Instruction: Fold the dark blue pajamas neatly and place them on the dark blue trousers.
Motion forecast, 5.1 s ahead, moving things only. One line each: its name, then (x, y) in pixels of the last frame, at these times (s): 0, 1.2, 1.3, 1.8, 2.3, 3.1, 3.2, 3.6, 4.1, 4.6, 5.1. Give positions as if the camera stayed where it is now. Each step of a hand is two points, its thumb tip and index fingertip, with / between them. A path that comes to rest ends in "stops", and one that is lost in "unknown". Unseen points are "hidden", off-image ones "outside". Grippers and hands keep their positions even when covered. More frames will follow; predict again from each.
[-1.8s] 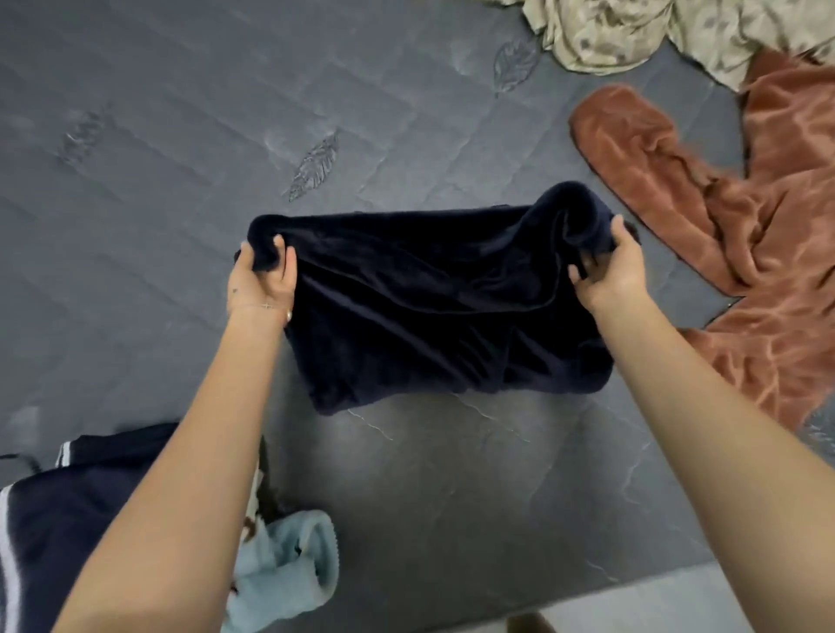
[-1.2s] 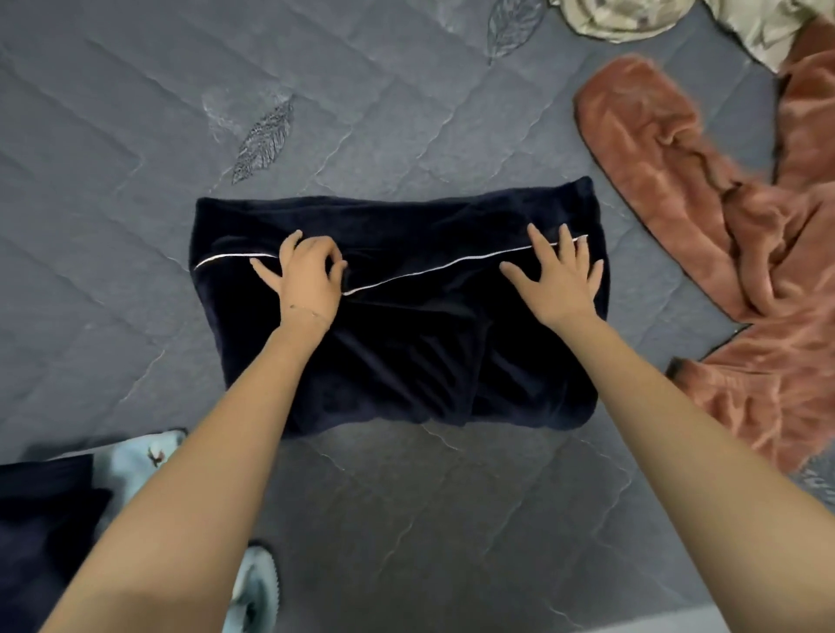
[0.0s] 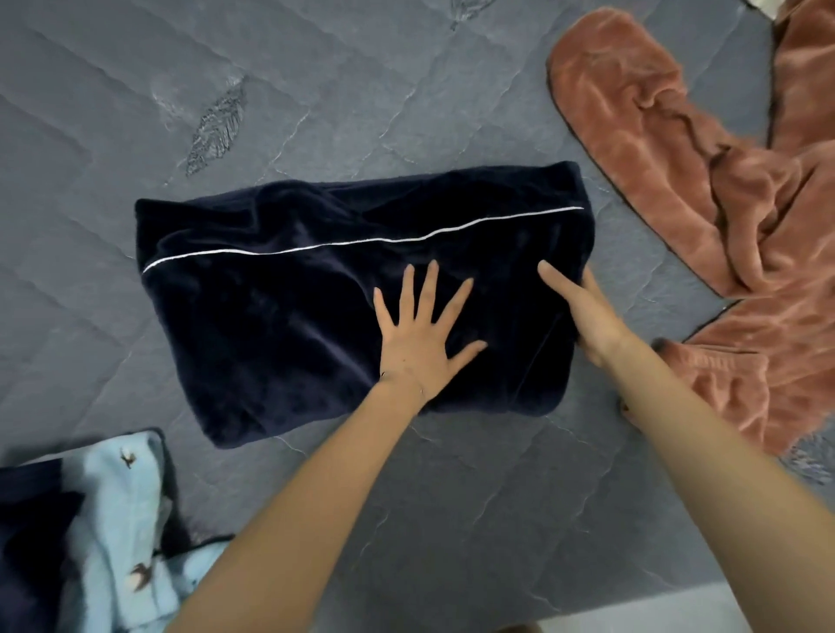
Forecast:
dark blue velvet pajama top: (368, 303) (300, 302) (297, 304) (311, 305) (306, 327) (350, 371) (348, 371) (324, 369) (122, 471) (122, 497) (96, 512)
left hand: (479, 340)/(461, 278) (162, 354)/(103, 328) (164, 345)/(97, 308) (212, 382)/(163, 349) (118, 368)/(116, 353) (139, 421)/(174, 419) (131, 448)/(187, 427) (69, 468)/(100, 442) outside outside outside
right hand: (534, 262)/(543, 244) (235, 330)/(239, 263) (236, 336)/(226, 284) (210, 251)/(218, 172) (254, 287)/(291, 273) (349, 393)/(364, 360) (343, 393)/(361, 355) (293, 402)/(319, 366) outside outside outside

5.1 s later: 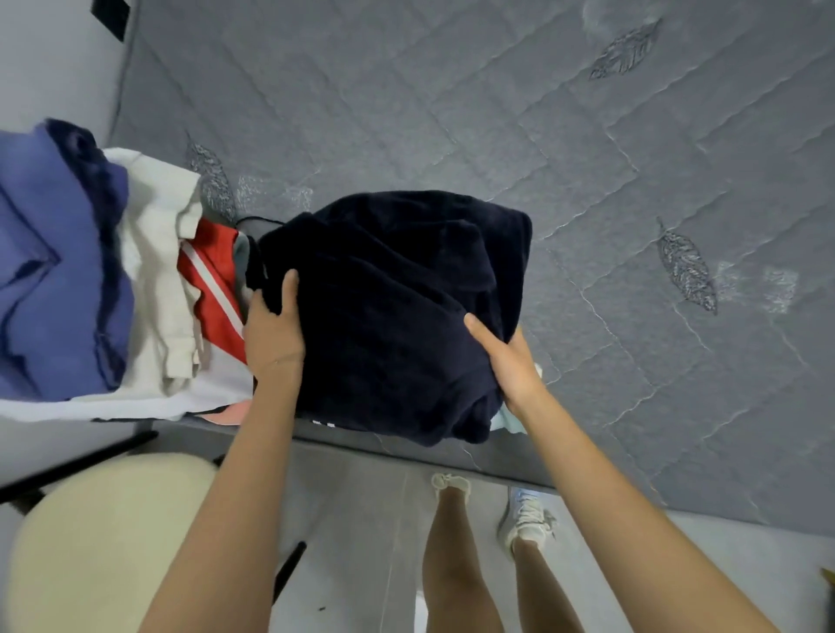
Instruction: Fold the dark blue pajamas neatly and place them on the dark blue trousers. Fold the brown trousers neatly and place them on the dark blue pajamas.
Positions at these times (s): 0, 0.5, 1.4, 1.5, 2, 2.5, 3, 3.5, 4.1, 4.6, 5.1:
dark blue velvet pajama top: (394, 313) (386, 318) (341, 308) stops
left hand: (286, 271)/(262, 283) (272, 283)/(258, 299) outside outside outside outside outside outside outside unknown
right hand: (462, 315)/(472, 298) (457, 323)/(475, 303) outside outside outside outside outside outside outside unknown

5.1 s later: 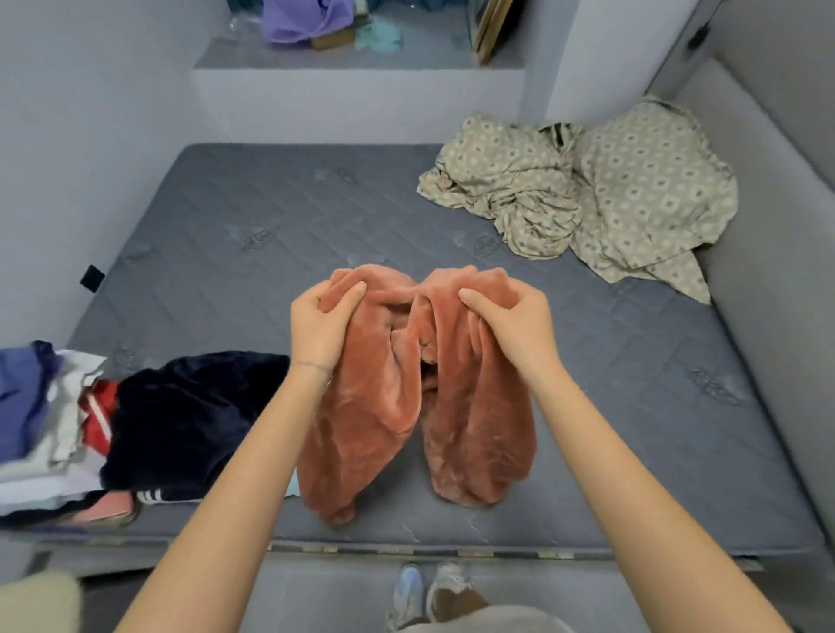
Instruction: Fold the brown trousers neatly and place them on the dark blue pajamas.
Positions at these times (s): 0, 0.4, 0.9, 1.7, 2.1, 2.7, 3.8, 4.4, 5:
brown fleece trousers: (417, 359) (372, 319) (371, 425) (376, 445) (378, 436) (348, 349) (311, 318) (336, 299) (336, 253)
left hand: (362, 285)/(365, 291) (303, 291)/(303, 293) (318, 400)/(313, 401) (362, 396)/(361, 406) (353, 415)/(355, 417) (294, 263)/(296, 264) (172, 187)/(204, 178) (220, 187)/(212, 174) (338, 141)/(313, 131)
right hand: (460, 291)/(468, 288) (409, 306)/(430, 315) (399, 397)/(409, 396) (388, 405)/(386, 413) (375, 398)/(386, 398) (369, 309)/(388, 315) (370, 245)/(397, 245) (396, 188)/(398, 189) (343, 100)/(330, 127)

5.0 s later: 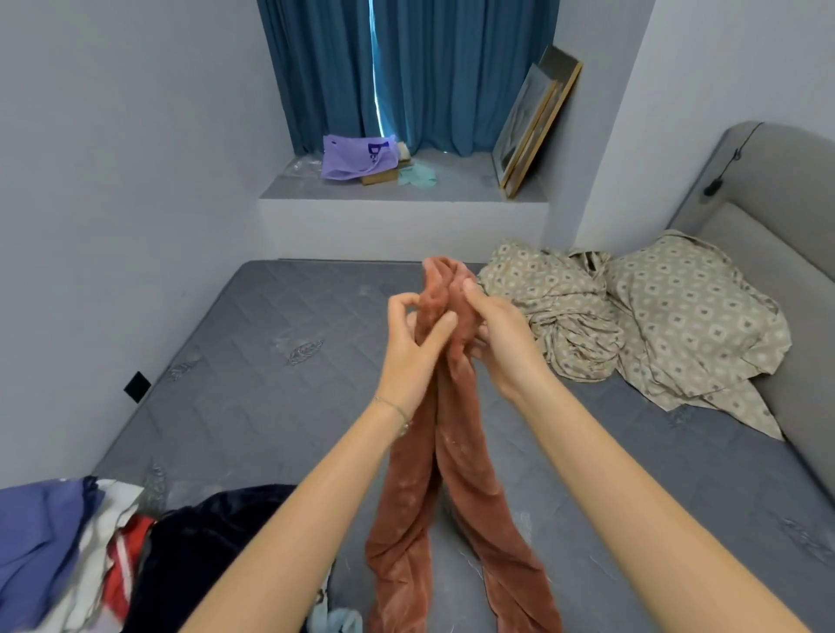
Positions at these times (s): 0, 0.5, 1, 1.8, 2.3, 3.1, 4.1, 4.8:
brown fleece trousers: (446, 431) (439, 458) (447, 432) (524, 495) (606, 531) (552, 521) (541, 537) (540, 529)
left hand: (454, 321)/(428, 309) (485, 401)/(484, 364) (415, 387)/(424, 351) (531, 426)/(531, 427) (640, 493)/(629, 494) (560, 537)/(548, 497) (544, 573)/(546, 563) (483, 531)/(470, 504)
right hand: (461, 286)/(447, 308) (449, 305)/(450, 338) (448, 308)/(430, 306) (628, 444)/(620, 441) (712, 513)/(712, 510) (604, 541)/(624, 518) (635, 615)/(631, 608) (511, 533)/(522, 507)

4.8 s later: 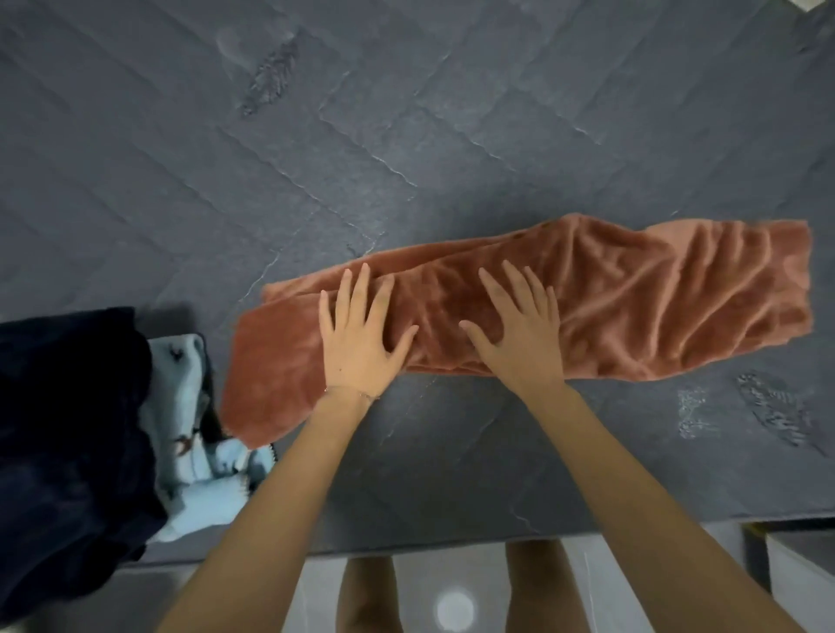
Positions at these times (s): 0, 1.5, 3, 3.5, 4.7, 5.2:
brown fleece trousers: (515, 307) (503, 319) (451, 293) (447, 293) (459, 294) (441, 284)
left hand: (413, 326)/(389, 283) (294, 320)/(273, 315) (176, 233)/(174, 229) (273, 248)/(267, 211) (227, 232)/(215, 246) (216, 215)/(210, 199)
right hand: (463, 321)/(483, 272) (476, 418)/(465, 405) (406, 204)/(433, 219) (387, 218)/(398, 187) (397, 268)/(412, 270) (395, 197)/(412, 195)

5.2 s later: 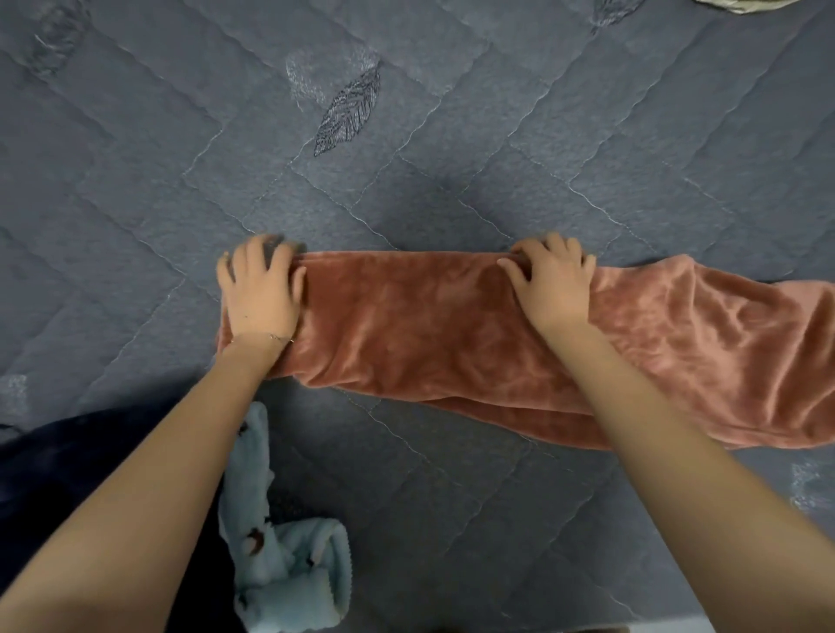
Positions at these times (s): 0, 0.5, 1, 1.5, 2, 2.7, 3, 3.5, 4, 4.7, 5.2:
brown fleece trousers: (541, 346) (579, 350) (579, 350) (583, 350) (520, 338) (409, 315) (407, 323) (411, 334) (432, 335) (487, 343) (400, 280)
left hand: (298, 270)/(288, 249) (552, 317)/(551, 273) (749, 354)/(764, 314) outside/(826, 331) (638, 323)/(620, 301) (251, 297)/(240, 287) (292, 299)/(250, 251) (411, 346)/(385, 296) (538, 425)/(528, 419) (544, 458)/(500, 457) (319, 365)/(342, 336)
right hand: (506, 255)/(518, 250) (634, 294)/(666, 252) outside outside (651, 382)/(679, 313) (462, 346)/(503, 289) (475, 339)/(499, 291) (529, 245)/(549, 233) (611, 260)/(592, 286) (605, 358)/(611, 343) (384, 271)/(420, 251)

